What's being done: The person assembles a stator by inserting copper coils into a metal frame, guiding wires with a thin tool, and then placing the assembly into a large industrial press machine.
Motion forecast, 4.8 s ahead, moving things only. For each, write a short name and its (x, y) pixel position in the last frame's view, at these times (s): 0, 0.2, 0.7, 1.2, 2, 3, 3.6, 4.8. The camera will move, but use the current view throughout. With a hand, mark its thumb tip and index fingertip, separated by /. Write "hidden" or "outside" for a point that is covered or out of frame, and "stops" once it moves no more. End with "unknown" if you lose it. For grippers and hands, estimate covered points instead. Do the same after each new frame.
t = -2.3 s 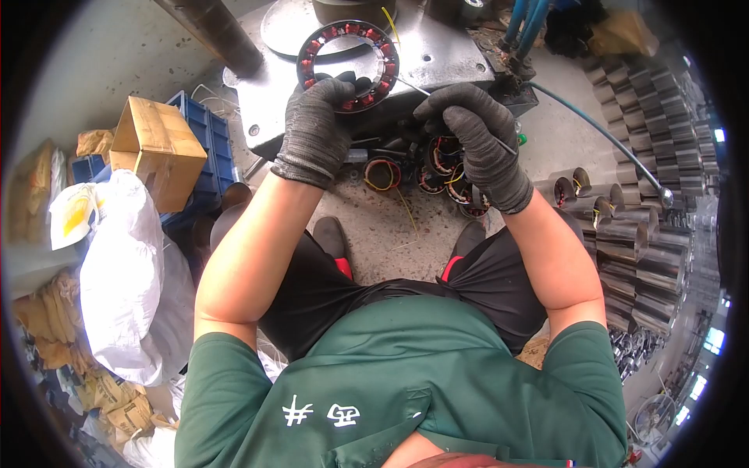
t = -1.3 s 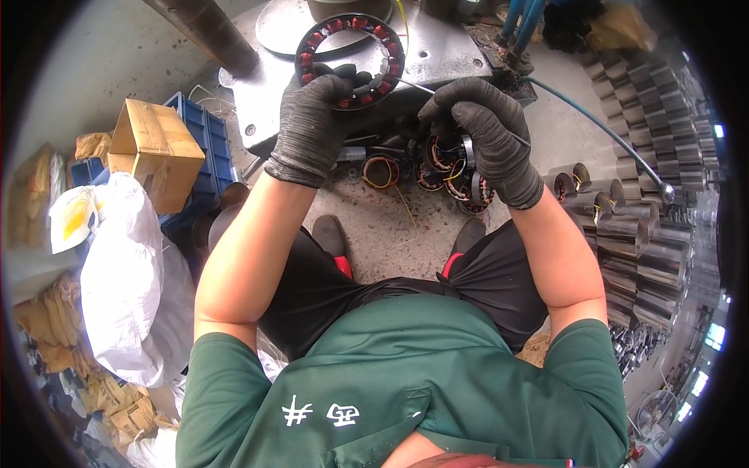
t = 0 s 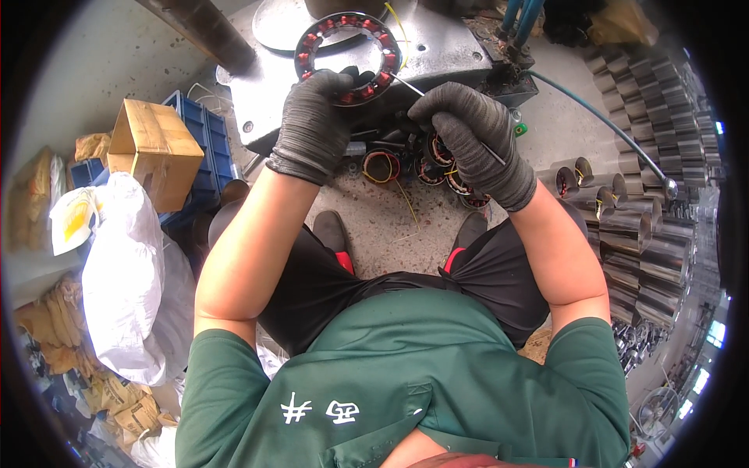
ring-shaped stator with copper coils and colored leads: (348, 58) (346, 59) (365, 61) (355, 56) (359, 56) (368, 59) (374, 65) (380, 69)
thin metal hand tool: (448, 118) (443, 112) (459, 124) (459, 123) (455, 117) (474, 104) (449, 121) (438, 117)
left hand: (347, 80)/(355, 67) (344, 75)/(356, 64) (360, 85)/(361, 66) (349, 84)/(352, 59) (349, 82)/(358, 61) (361, 77)/(363, 63) (375, 82)/(367, 69) (379, 84)/(369, 72)
right hand: (439, 117)/(424, 109) (435, 115)/(420, 106) (451, 130)/(436, 123) (445, 119)/(431, 112) (467, 128)/(436, 129) (463, 101)/(444, 89) (429, 115)/(424, 105) (424, 119)/(420, 104)

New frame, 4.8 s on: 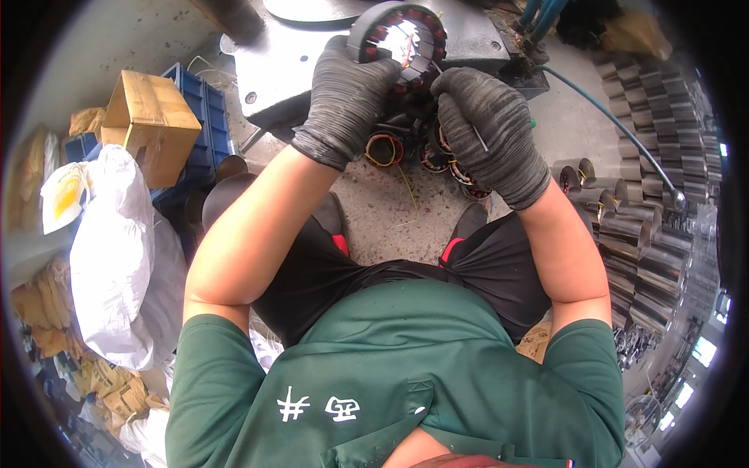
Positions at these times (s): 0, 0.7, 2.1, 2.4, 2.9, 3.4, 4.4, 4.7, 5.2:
ring-shaped stator with copper coils and colored leads: (398, 47) (378, 42) (388, 35) (385, 36) (378, 35) (372, 23) (378, 31) (389, 31) (384, 25)
thin metal hand tool: (458, 101) (490, 96) (500, 95) (499, 98) (499, 83) (477, 123) (500, 79) (456, 94) (522, 84)
left hand: (396, 62)/(386, 49) (372, 54)/(377, 51) (377, 57)/(393, 45) (372, 53)/(388, 46) (364, 54)/(380, 47) (365, 49)/(353, 18) (366, 51)/(384, 40) (371, 54)/(389, 46) (373, 50)/(383, 28)
right hand: (444, 100)/(440, 85) (477, 91)/(460, 86) (489, 93)/(467, 84) (489, 95)/(466, 86) (509, 81)/(481, 75) (501, 120)/(463, 117) (514, 82)/(483, 72) (488, 92)/(455, 84) (534, 95)/(512, 77)

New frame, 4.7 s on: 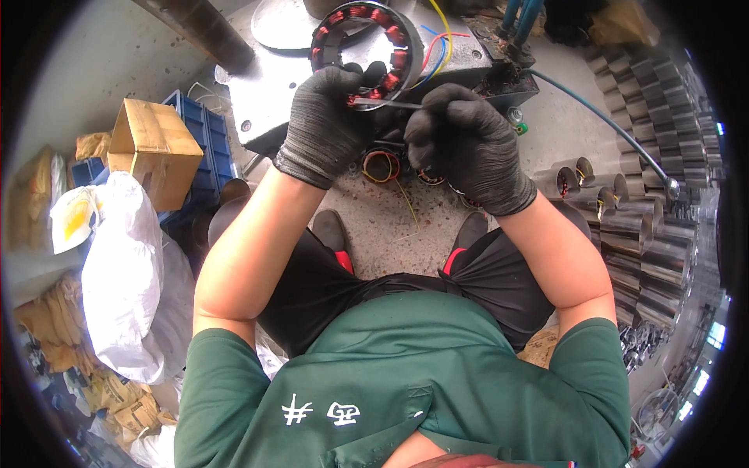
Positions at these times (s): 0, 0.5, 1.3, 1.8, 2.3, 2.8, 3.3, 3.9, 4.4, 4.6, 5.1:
ring-shaped stator with copper coils and colored leads: (366, 54) (361, 49) (367, 49) (371, 48) (368, 50) (407, 77) (390, 85) (354, 55) (358, 58) (357, 56) (351, 58)
thin metal hand tool: (432, 110) (495, 92) (472, 110) (461, 101) (486, 91) (471, 83) (480, 72) (492, 96) (471, 101) (473, 97) (456, 107)
left hand: (351, 78)/(368, 68) (353, 74)/(361, 51) (361, 76)/(362, 48) (374, 71)/(354, 48) (365, 75)/(367, 49) (420, 107)/(374, 57) (383, 105)/(385, 77) (345, 80)/(358, 68) (351, 81)/(358, 67) (347, 81)/(357, 65) (344, 85)/(341, 69)
right hand: (463, 105)/(429, 100) (507, 102)/(484, 86) (474, 116)/(454, 105) (454, 103)/(438, 97) (467, 69)/(449, 57) (425, 71)/(435, 52) (434, 72)/(436, 51) (483, 98)/(470, 76) (460, 95)/(443, 82) (467, 90)/(443, 78) (448, 103)/(425, 95)

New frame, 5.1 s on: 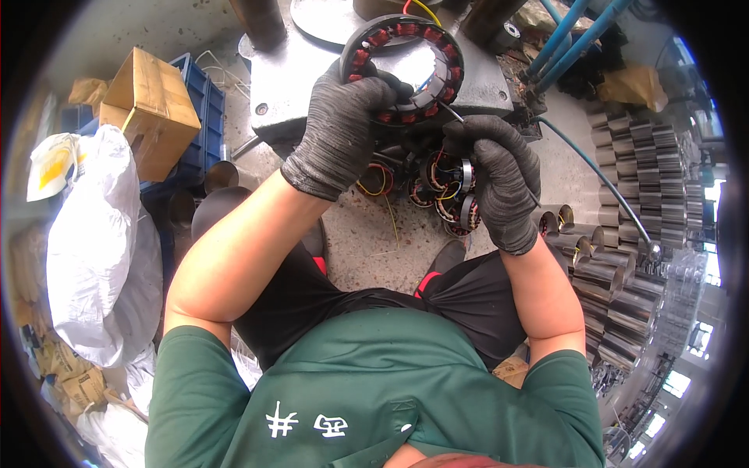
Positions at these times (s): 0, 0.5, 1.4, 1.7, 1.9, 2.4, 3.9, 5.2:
ring-shaped stator with copper coils and colored leads: (403, 70) (424, 83) (420, 79) (421, 88) (427, 85) (426, 87) (432, 98) (410, 72)
thin metal hand tool: (491, 147) (472, 153) (468, 152) (464, 142) (471, 148) (465, 152) (476, 152) (452, 145)
left hand: (389, 96)/(388, 78) (416, 107)/(409, 79) (409, 105)/(399, 69) (421, 112)/(410, 85) (414, 112)/(401, 77) (409, 111)/(399, 70) (422, 116)/(404, 84) (396, 87)/(390, 65)
right hand: (485, 142)/(465, 128) (461, 143)/(451, 130) (457, 141)/(449, 127) (450, 130)/(444, 112) (457, 136)/(451, 121) (450, 144)/(442, 127) (456, 155)/(448, 138) (440, 134)/(436, 113)

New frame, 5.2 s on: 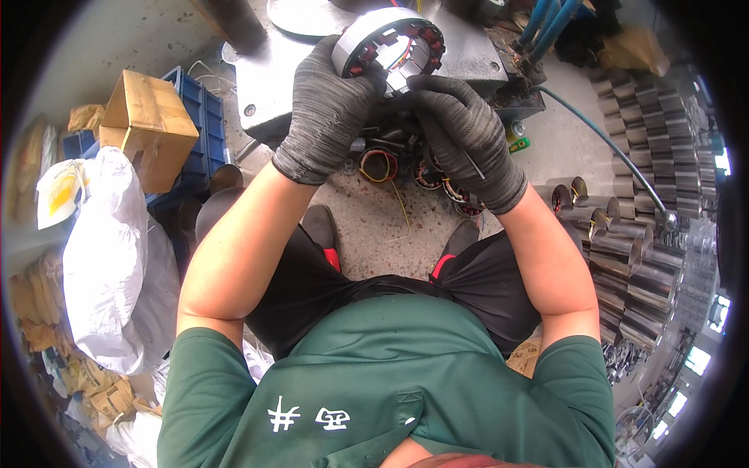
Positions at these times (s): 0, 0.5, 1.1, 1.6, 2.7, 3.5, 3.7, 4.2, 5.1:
ring-shaped stator with copper coils and colored leads: (389, 53) (387, 54) (392, 46) (383, 53) (353, 37) (355, 37) (358, 38) (344, 38) (351, 31)
thin metal hand tool: (440, 122) (448, 115) (454, 92) (458, 75) (522, 71) (447, 106) (451, 105) (444, 94) (425, 96)
left hand: (375, 71)/(368, 49) (373, 74)/(365, 52) (367, 72)/(364, 44) (374, 73)/(379, 33) (346, 65)/(347, 53) (348, 63)/(375, 41) (352, 65)/(375, 40) (349, 68)/(354, 36) (357, 65)/(348, 28)
right hand: (426, 111)/(418, 91) (432, 104)/(422, 89) (400, 171)/(388, 166) (431, 68)/(417, 47) (536, 65)/(523, 51) (454, 118)/(442, 104) (459, 116)/(447, 103) (462, 106)/(457, 93) (438, 120)/(427, 114)

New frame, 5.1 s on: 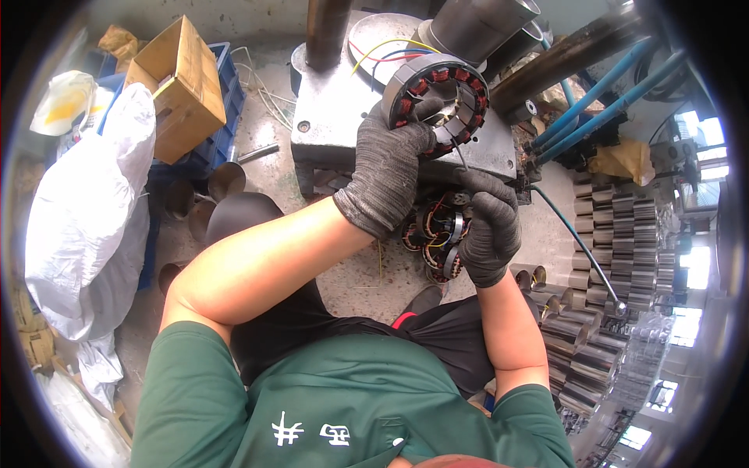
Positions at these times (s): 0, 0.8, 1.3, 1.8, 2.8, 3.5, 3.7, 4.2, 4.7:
ring-shaped stator with copper coils and colored leads: (437, 105) (437, 109) (449, 121) (423, 88) (449, 124) (493, 163) (480, 170) (471, 181) (483, 193)
left hand: (433, 137)/(431, 100) (431, 137)/(433, 105) (444, 144)/(439, 111) (414, 109)/(420, 70) (405, 90)/(447, 103) (447, 131)/(441, 109) (460, 141)/(460, 125) (460, 175)/(464, 162) (476, 196)/(470, 177)
right hand: (476, 204)/(474, 199) (480, 197)/(479, 192) (464, 198)/(460, 191) (510, 170)/(516, 163) (479, 144)/(498, 129) (545, 171)/(501, 134) (539, 174)/(487, 138) (530, 165)/(469, 149) (476, 182)/(491, 154)

